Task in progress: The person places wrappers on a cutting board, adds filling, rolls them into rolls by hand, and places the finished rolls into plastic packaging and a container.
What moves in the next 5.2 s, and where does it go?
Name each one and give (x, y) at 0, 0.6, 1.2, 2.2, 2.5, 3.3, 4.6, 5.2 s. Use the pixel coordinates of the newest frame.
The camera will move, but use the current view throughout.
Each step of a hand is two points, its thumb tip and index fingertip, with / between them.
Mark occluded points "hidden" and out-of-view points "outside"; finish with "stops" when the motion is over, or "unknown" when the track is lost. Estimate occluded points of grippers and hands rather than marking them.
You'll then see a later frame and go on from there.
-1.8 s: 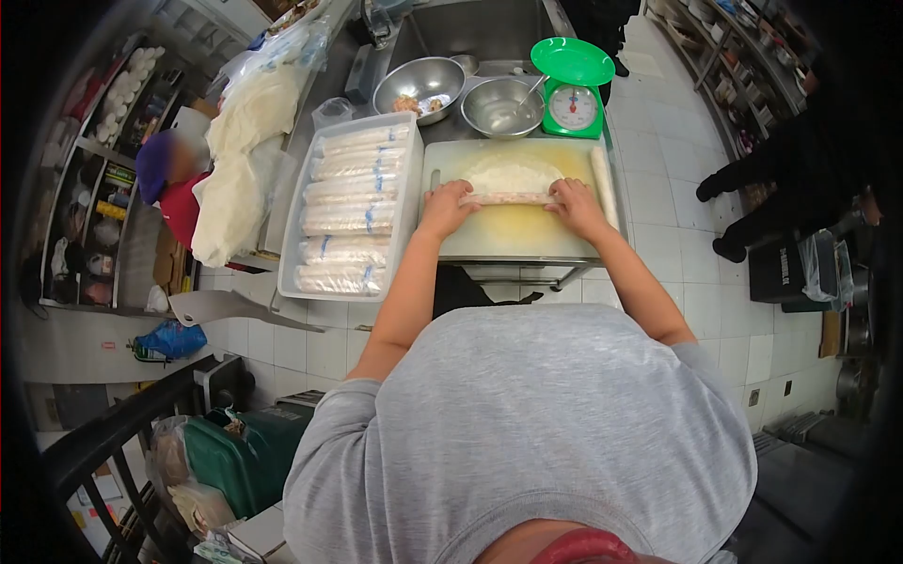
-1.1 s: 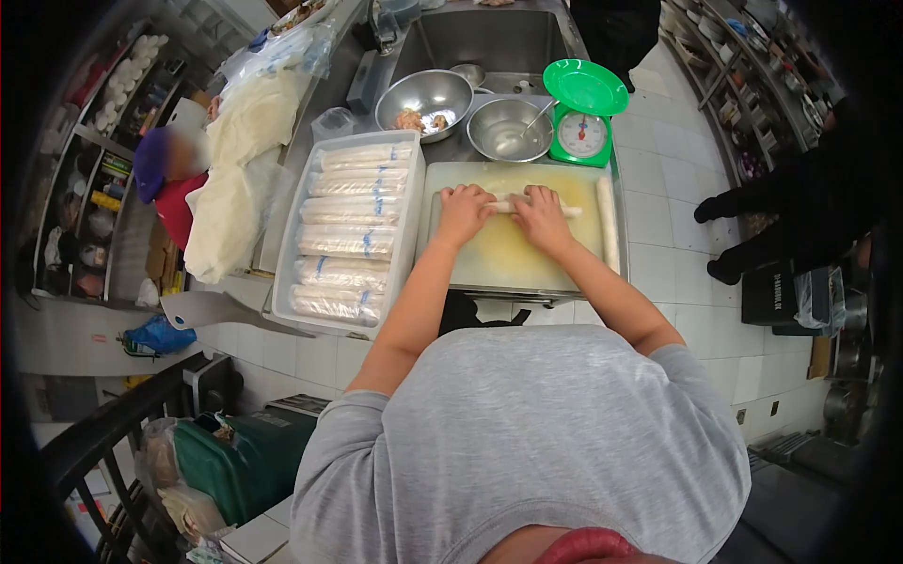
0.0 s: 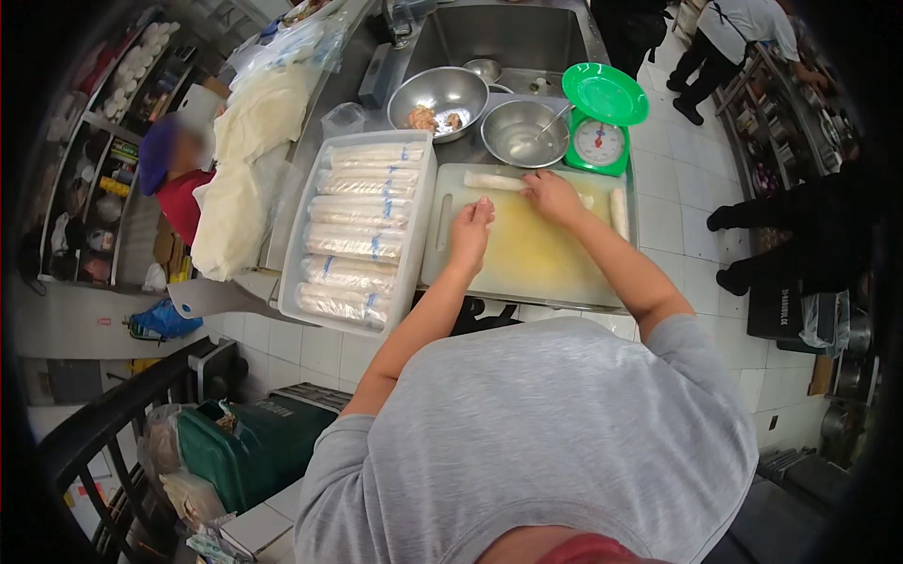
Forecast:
long spring roll: (528, 188) (514, 226) (528, 235) (520, 264) (523, 277) (513, 269) (508, 268) (552, 254)
left hand: (485, 197)/(493, 206) (513, 179)/(515, 200) (562, 178)/(552, 189) (553, 216)/(543, 225) (562, 245)/(556, 249) (547, 249)/(535, 247) (543, 244)/(518, 232) (443, 206)/(388, 131)
right hand: (525, 194)/(528, 183) (514, 250)/(519, 259) (534, 273)/(538, 225) (613, 239)/(553, 221) (610, 274)/(546, 242) (504, 288)/(523, 252) (500, 292)/(510, 224) (571, 219)/(537, 236)

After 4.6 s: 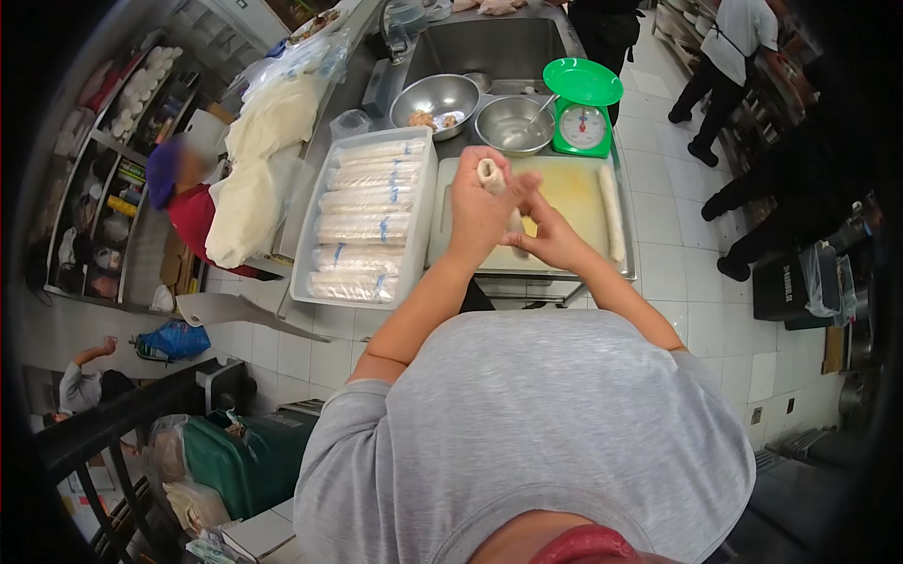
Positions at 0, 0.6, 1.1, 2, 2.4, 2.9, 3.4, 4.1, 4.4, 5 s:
long spring roll: (505, 209) (544, 194) (469, 213) (452, 232) (447, 241) (412, 300) (354, 276) (201, 202) (280, 151) (571, 192)
left hand: (530, 171)/(509, 170) (444, 134)/(398, 94) (486, 166)/(485, 182) (477, 187)/(469, 199) (493, 215)/(482, 222) (474, 249)/(469, 260) (413, 257)/(412, 248) (220, 132)/(239, 146) (281, 118)/(305, 100) (329, 145)/(338, 120)
right hand: (501, 237)/(504, 180) (554, 160)/(528, 180) (511, 201)/(510, 211) (502, 201)/(470, 188) (470, 232)/(456, 213) (459, 257)/(441, 248) (365, 303)/(378, 246) (267, 201)/(284, 179) (350, 162)/(367, 149) (590, 208)/(605, 201)

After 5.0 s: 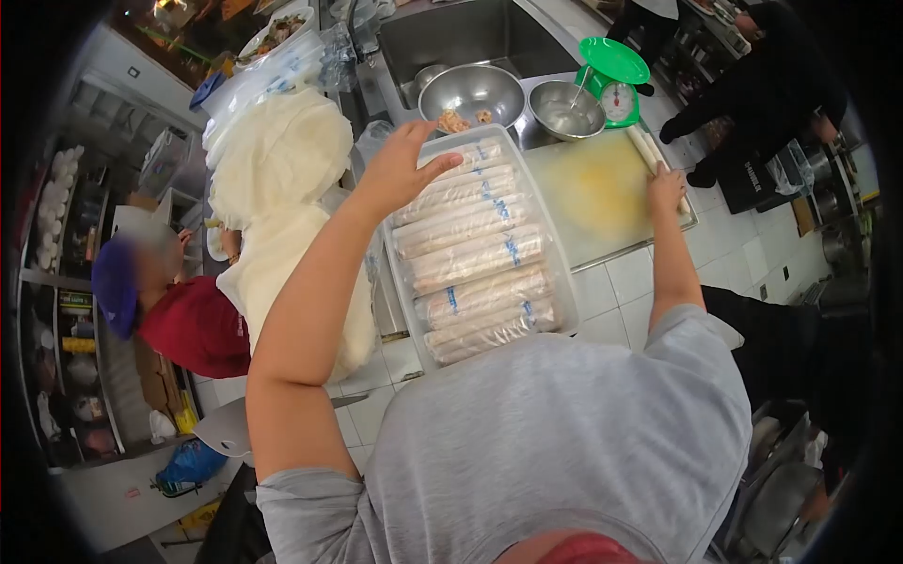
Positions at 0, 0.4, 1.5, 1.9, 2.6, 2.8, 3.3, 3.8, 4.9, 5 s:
thin round wrapper: hidden hidden (316, 284) (307, 287) (304, 313) (299, 308) (315, 269) (542, 111) (609, 197) (602, 200)
left hand: (458, 158)/(434, 124) (462, 162)/(438, 130) (274, 195)/(230, 189) (249, 280)/(229, 296) (230, 224)/(204, 213) (197, 220)/(180, 219) (257, 213)/(247, 214) (279, 290)/(238, 288) (580, 165)/(551, 143) (570, 172)/(540, 158)
right hand: (650, 174)/(660, 166) (664, 181)/(674, 183) (679, 209)/(689, 181) (578, 197)/(573, 160) (375, 184)/(352, 261) (365, 190)/(345, 255) (288, 224)/(285, 217) (539, 42)/(519, 49) (619, 167)/(624, 151) (615, 167)/(620, 152)

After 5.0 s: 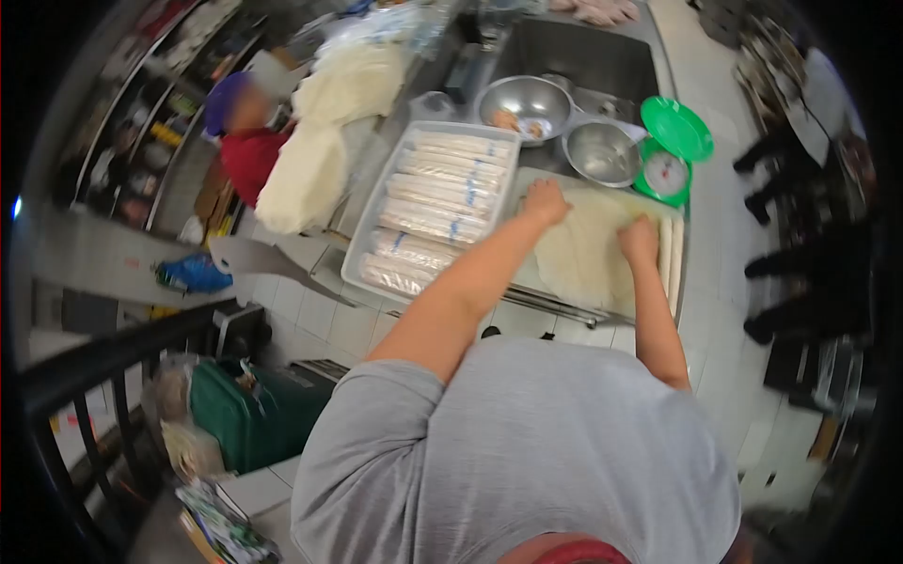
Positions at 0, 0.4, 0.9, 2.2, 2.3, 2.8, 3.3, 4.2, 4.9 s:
left hand: (568, 207)/(548, 182) (553, 234)/(546, 233) (539, 237)/(530, 248) (572, 291)/(561, 280) (564, 294)/(550, 279) (551, 224)/(535, 198) (550, 237)/(535, 215) (552, 231)/(535, 215) (552, 229)/(536, 212)
right hand: (621, 229)/(638, 221) (622, 203)/(631, 199) (619, 217)/(636, 212) (643, 238)/(654, 227) (643, 224)/(657, 214) (573, 174)/(592, 177) (552, 246)/(555, 215) (599, 232)/(627, 214) (601, 194)/(623, 187)

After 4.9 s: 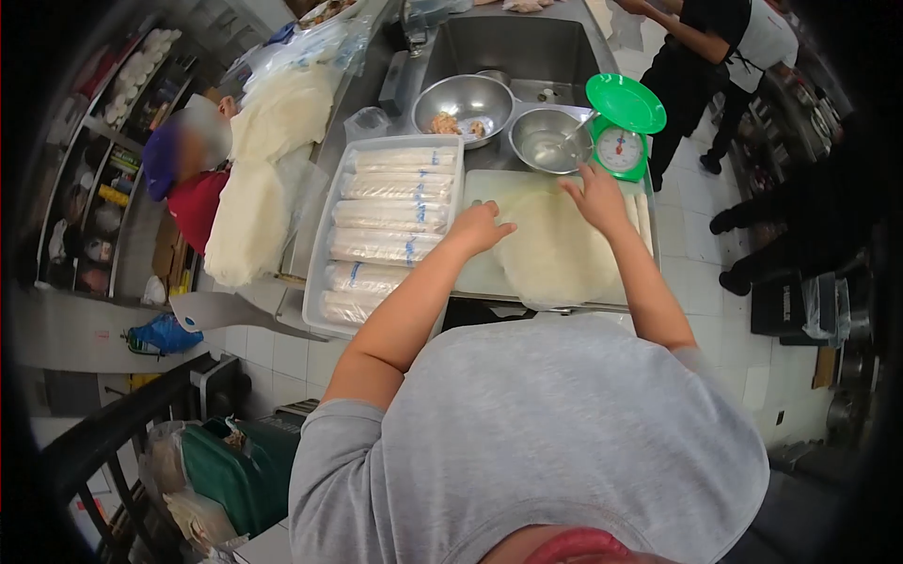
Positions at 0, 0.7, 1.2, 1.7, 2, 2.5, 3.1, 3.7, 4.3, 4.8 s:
left hand: (513, 230)/(492, 215) (501, 177)/(495, 183) (502, 176)/(495, 185) (501, 175)/(497, 189) (502, 176)/(498, 191) (503, 179)/(497, 190) (503, 179)/(496, 192) (496, 183)/(474, 182) (500, 189)/(477, 181) (499, 190)/(479, 181)
right hand: (558, 184)/(580, 172) (512, 240)/(509, 211) (566, 234)/(594, 208) (568, 252)/(608, 229) (557, 249)/(586, 215) (614, 259)/(641, 227) (609, 250)/(633, 228) (464, 111)/(468, 101) (468, 126)/(466, 122) (440, 122)/(452, 107)

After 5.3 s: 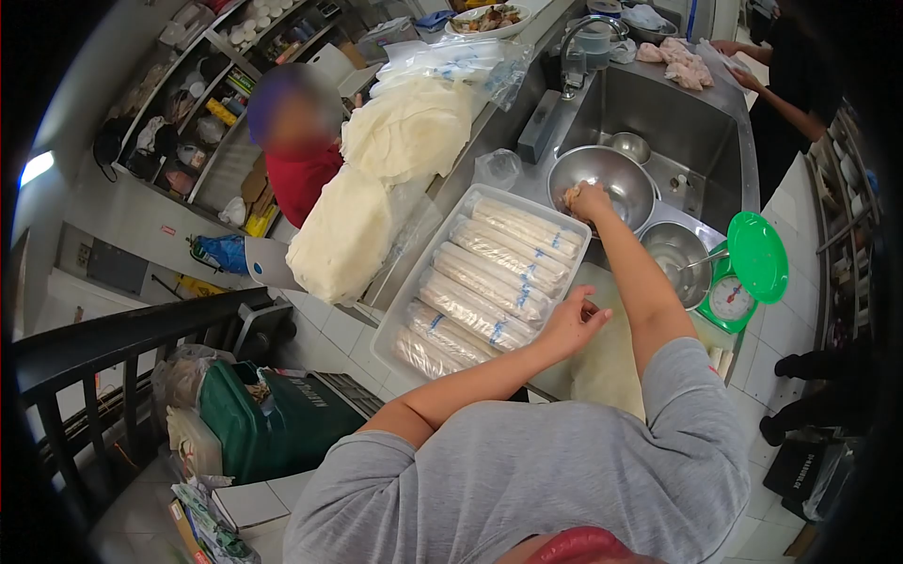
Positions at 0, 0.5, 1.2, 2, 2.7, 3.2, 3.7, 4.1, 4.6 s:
portion of minced meat filling: (574, 197) (573, 197) (606, 172) (786, 229) (760, 255) stops
right hand: (571, 205)/(581, 189) (569, 206)/(575, 190) (604, 167)/(603, 158) (785, 216)/(786, 209) (767, 247)/(769, 247) (766, 252)/(772, 247) (777, 248)/(778, 247) (785, 235)/(788, 240) (784, 238)/(789, 249)

